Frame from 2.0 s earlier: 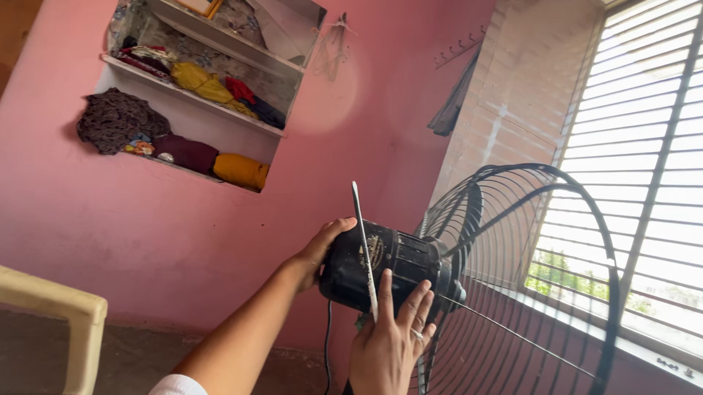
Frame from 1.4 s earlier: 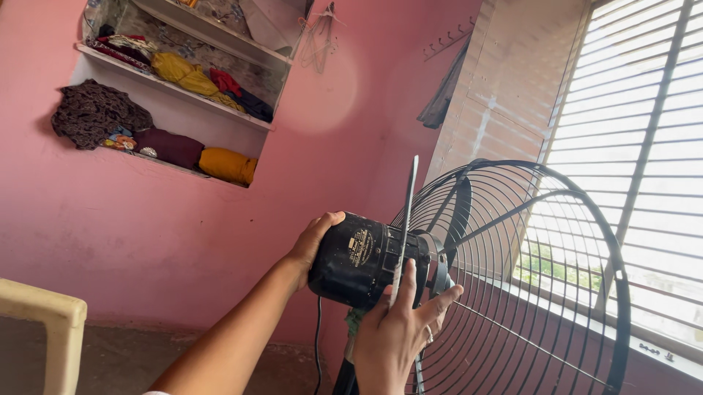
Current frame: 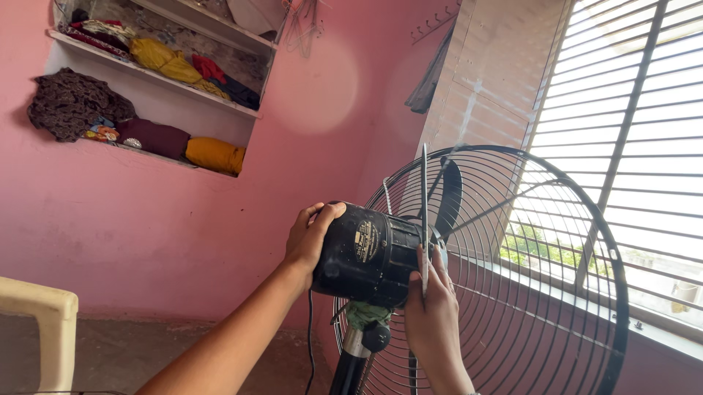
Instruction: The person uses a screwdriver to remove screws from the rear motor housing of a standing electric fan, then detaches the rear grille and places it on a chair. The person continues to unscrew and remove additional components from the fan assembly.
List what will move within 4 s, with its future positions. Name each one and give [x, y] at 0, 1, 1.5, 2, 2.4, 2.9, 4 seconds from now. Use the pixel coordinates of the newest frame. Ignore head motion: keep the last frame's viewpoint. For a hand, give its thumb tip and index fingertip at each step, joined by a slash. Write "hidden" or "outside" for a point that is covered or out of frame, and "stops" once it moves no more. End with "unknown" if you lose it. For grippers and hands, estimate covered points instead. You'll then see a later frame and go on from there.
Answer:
green-handled screwdriver: [425, 258] [443, 225] [524, 212] [532, 204] [533, 211] [528, 197] [533, 202]
left hand: [342, 209]/[322, 207] [364, 222]/[363, 171] [389, 264]/[386, 225] [391, 259]/[387, 228] [391, 259]/[385, 228] [392, 259]/[386, 227] [384, 249]/[389, 237]
right hand: [415, 273]/[421, 247] [455, 239]/[461, 267] [503, 224]/[471, 222] [500, 229]/[490, 233] [501, 226]/[479, 230] [502, 211]/[469, 214] [472, 233]/[454, 227]

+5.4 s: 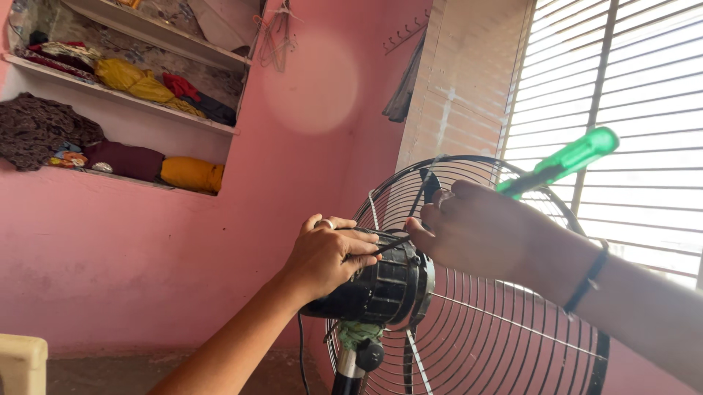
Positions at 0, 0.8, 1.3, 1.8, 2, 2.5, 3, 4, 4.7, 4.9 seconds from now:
green-handled screwdriver: [494, 197] [485, 200] [514, 204] [492, 196] [494, 194] [493, 194] [497, 191] [491, 187] stops
left hand: [375, 261]/[374, 251] [371, 255]/[373, 248] [371, 304]/[368, 230] [374, 310]/[363, 225] [375, 310]/[362, 226] [375, 314]/[360, 221] [381, 312]/[351, 225] stops
right hand: [452, 235]/[412, 217] [552, 145]/[510, 129] [559, 182]/[506, 197] [534, 177]/[480, 176] [534, 174]/[477, 177] [529, 174]/[497, 157] [532, 178]/[494, 167] [529, 176]/[487, 164] [533, 178]/[489, 164] [525, 178]/[484, 165]

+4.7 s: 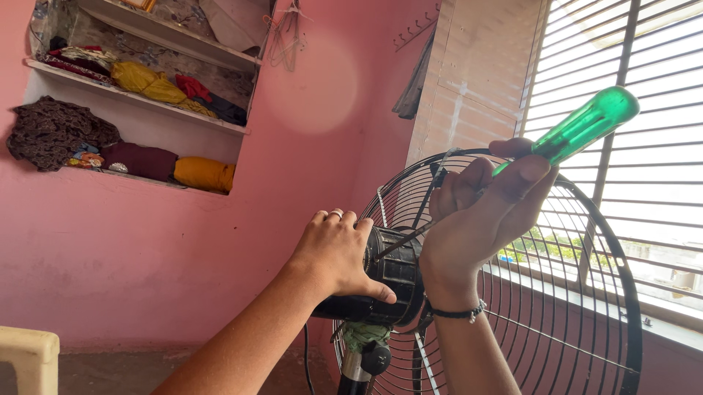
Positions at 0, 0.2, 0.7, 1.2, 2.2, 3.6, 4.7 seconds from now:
green-handled screwdriver: [505, 179] [502, 178] [486, 155] [513, 166] [488, 151] [515, 180] [471, 157]
right hand: [553, 166]/[503, 153] [543, 166]/[497, 155] [511, 128]/[493, 114] [603, 136]/[517, 166] [541, 115]/[577, 80] [574, 157]/[570, 165] [498, 154]/[482, 156]

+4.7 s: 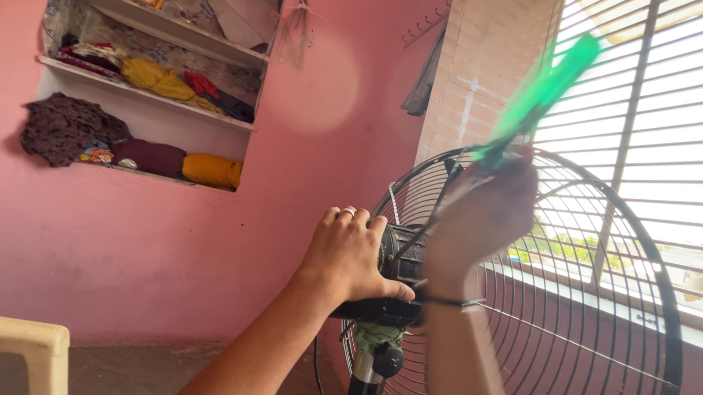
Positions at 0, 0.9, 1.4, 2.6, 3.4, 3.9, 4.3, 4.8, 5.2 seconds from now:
green-handled screwdriver: [494, 151] hidden hidden outside outside outside outside [687, 305] [632, 250]
black standing fan: [420, 280] [424, 279] [424, 274] outside outside outside [431, 276] stops
left hand: [407, 304]/[371, 223] [389, 276]/[375, 221] [392, 287]/[368, 222] outside outside [375, 355]/[379, 273] [417, 315]/[404, 217] [420, 317]/[396, 211] [418, 319]/[386, 214]
right hand: [520, 149]/[502, 152] [385, 250]/[388, 246] [390, 254]/[390, 253] outside outside [416, 332]/[412, 299] [456, 291]/[445, 272] [458, 268]/[436, 251] [443, 265]/[422, 253]

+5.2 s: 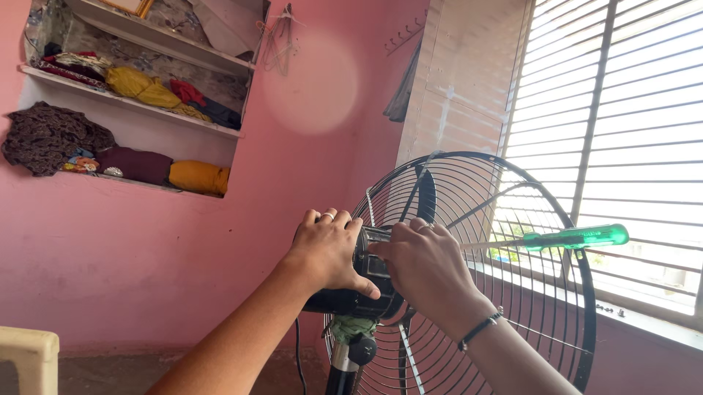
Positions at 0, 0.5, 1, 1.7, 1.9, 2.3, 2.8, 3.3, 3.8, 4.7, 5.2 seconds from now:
green-handled screwdriver: [505, 244] [509, 246] [508, 236] [498, 233] [500, 233] [512, 279] [513, 257] [499, 207] [494, 197] [496, 198] [502, 223]
left hand: [375, 306]/[352, 220] [377, 308]/[354, 221] [378, 309]/[354, 222] [379, 310]/[355, 224] [378, 310]/[355, 223] [379, 307]/[354, 224] [381, 308]/[357, 223] [379, 309]/[355, 225] [376, 288]/[374, 237] [368, 273]/[372, 244] [368, 263]/[364, 235]

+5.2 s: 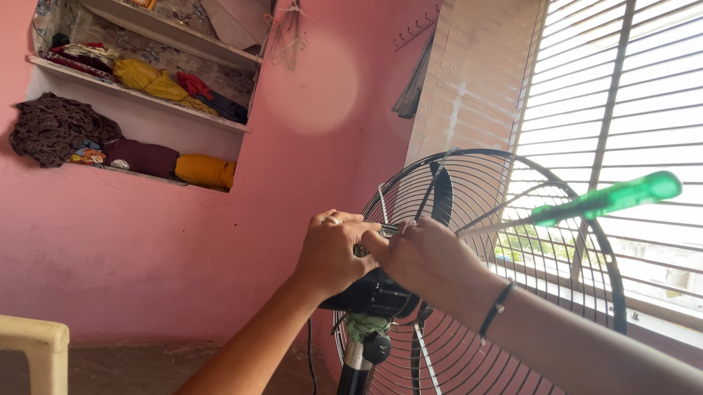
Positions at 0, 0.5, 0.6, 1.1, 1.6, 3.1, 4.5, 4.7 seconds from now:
green-handled screwdriver: [525, 221] [524, 247] [526, 267] [450, 334] [547, 282] [516, 210] [519, 206] [522, 200]
left hand: [381, 258]/[376, 230] [383, 254]/[383, 247] [384, 252]/[381, 246] [383, 255]/[383, 245] [386, 262]/[380, 238] [391, 268]/[386, 219] [379, 244]/[392, 237] [382, 253]/[389, 238]
right hand: [401, 261]/[389, 244] [402, 285]/[398, 280] [400, 304]/[403, 299] [424, 298]/[429, 294] [442, 262]/[416, 250] [420, 245]/[422, 235] [415, 245]/[407, 231] [417, 245]/[395, 227]

